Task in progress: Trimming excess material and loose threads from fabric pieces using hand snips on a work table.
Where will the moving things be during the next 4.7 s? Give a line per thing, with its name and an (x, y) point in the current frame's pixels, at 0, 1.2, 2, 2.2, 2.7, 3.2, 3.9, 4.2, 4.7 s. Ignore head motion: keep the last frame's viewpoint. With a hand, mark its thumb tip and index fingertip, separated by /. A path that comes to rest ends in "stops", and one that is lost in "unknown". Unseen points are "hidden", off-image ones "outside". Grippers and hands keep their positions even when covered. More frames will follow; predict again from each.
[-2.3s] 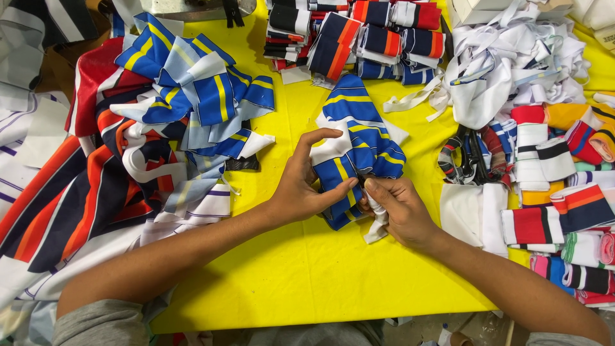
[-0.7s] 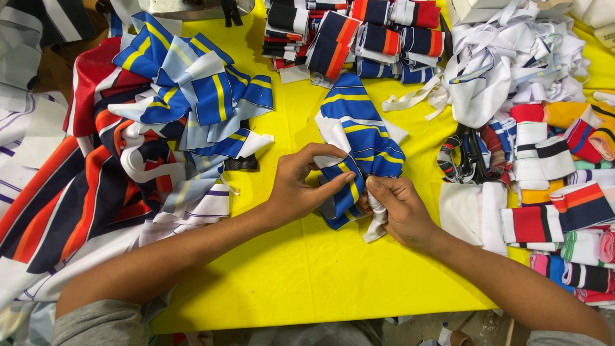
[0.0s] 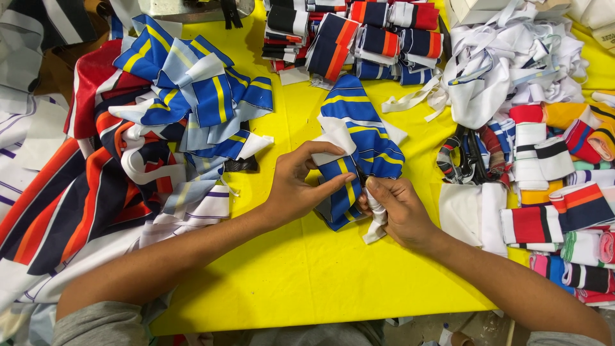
narrow blue and yellow fabric strip with white end: (340, 183) (340, 183) (342, 186) (342, 185) (343, 188) (343, 189) (340, 195) stops
left hand: (348, 178)/(341, 151) (352, 190)/(344, 148) (356, 198)/(351, 148) (356, 198)/(352, 147) (358, 202)/(354, 145) (357, 202)/(348, 142) (344, 171)/(328, 137) (350, 171)/(350, 143) (351, 172)/(349, 163)
right hand: (368, 180)/(363, 207) (368, 180)/(369, 211) (370, 182)/(367, 210) (370, 182)/(368, 210) (368, 178)/(377, 211) (369, 179)/(372, 211) (365, 177)/(361, 206) stops

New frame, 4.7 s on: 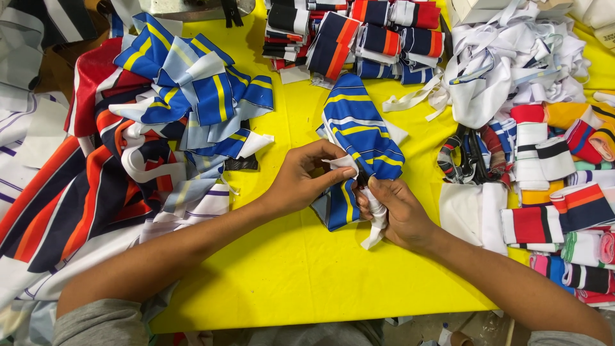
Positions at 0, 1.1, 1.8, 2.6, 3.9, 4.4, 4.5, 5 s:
black thread snips with white-wrapped handle: (370, 193) (372, 191) (371, 191) (398, 152) (389, 135) (386, 156) (392, 154) (375, 170)
large blue and yellow striped fabric piece: (362, 130) (362, 129) (360, 129) (356, 129) (350, 127) (345, 130) (343, 130) (322, 147)
narrow blue and yellow fabric strip with white end: (340, 197) (343, 196) (344, 197) (328, 182) hidden (221, 127) stops
left hand: (351, 172)/(349, 162) (348, 166)/(355, 152) (350, 171)/(357, 159) (330, 146)/(312, 105) (256, 128)/(281, 92) (307, 143)/(329, 137) (294, 127)/(306, 121) (250, 89)/(271, 78)
right hand: (370, 178)/(365, 206) (373, 172)/(364, 199) (371, 171)/(364, 197) (384, 161)/(389, 125) (367, 164)/(381, 142) (382, 161)/(393, 149) (381, 160)/(392, 137) (359, 175)/(358, 151)

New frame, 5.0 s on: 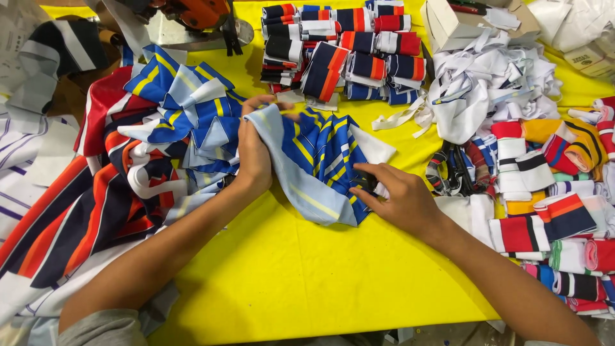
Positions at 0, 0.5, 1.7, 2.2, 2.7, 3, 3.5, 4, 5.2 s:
black thread snips with white-wrapped handle: (368, 183) (404, 166) (367, 192) (357, 212) (362, 213) (381, 204) (399, 184) (385, 189) (386, 173)
large blue and yellow striped fabric piece: (317, 161) (355, 158) (339, 172) (326, 174) (326, 198) (322, 141) (310, 120) (310, 112) (309, 105)
left hand: (250, 109)/(270, 99) (339, 155)/(332, 189) (330, 176)/(303, 157) (317, 159)/(317, 134) (330, 178)/(335, 179) (312, 114)/(310, 89) (352, 203)/(324, 189) (322, 156)/(329, 150) (327, 167)/(320, 124)
right hand: (352, 187)/(351, 165) (380, 159)/(391, 141) (359, 198)/(360, 176) (346, 219)/(344, 191) (346, 223)/(357, 201) (352, 204)/(368, 199) (373, 181)/(369, 166) (362, 192)/(368, 184) (371, 170)/(373, 156)

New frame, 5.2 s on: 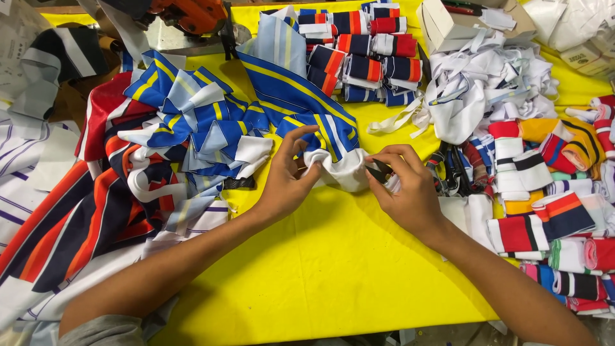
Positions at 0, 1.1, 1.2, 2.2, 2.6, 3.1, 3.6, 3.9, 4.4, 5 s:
black thread snips with white-wrapped handle: (383, 174) (355, 206) (352, 210) (373, 196) (383, 188) (360, 207) (358, 208) (371, 199) (363, 204) (357, 208)
left hand: (324, 169)/(317, 125) (326, 163)/(314, 121) (327, 163)/(313, 119) (334, 171)/(312, 118) (336, 173)/(336, 147) (331, 171)/(321, 127) (340, 193)/(326, 131) (338, 192)/(325, 130) (335, 180)/(312, 118) (339, 188)/(316, 117)
right hand: (368, 171)/(370, 157) (360, 190)/(342, 206) (353, 196)/(339, 214) (367, 192)/(348, 186) (375, 185)/(354, 170) (362, 184)/(349, 220) (361, 195)/(349, 221) (378, 187)/(357, 201) (369, 196)/(347, 215) (360, 193)/(353, 222)

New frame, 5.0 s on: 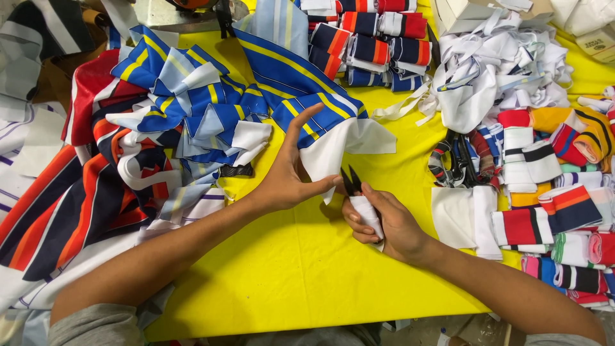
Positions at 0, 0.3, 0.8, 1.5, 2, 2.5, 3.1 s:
black thread snips with white-wrapped handle: (358, 198) (369, 189) (378, 183) (360, 196) (361, 197) (384, 182) (369, 189)
left hand: (341, 177)/(317, 100) (343, 179)/(323, 108) (344, 171)/(334, 127) (336, 167)/(331, 117) (339, 182)/(338, 124) (335, 162)/(347, 139) (332, 156)/(318, 110)
right hand: (362, 182)/(354, 213) (377, 175)/(364, 199) (387, 171)/(357, 161) (362, 180)/(354, 210) (362, 182)/(357, 211) (373, 172)/(359, 175) (372, 175)/(343, 185)

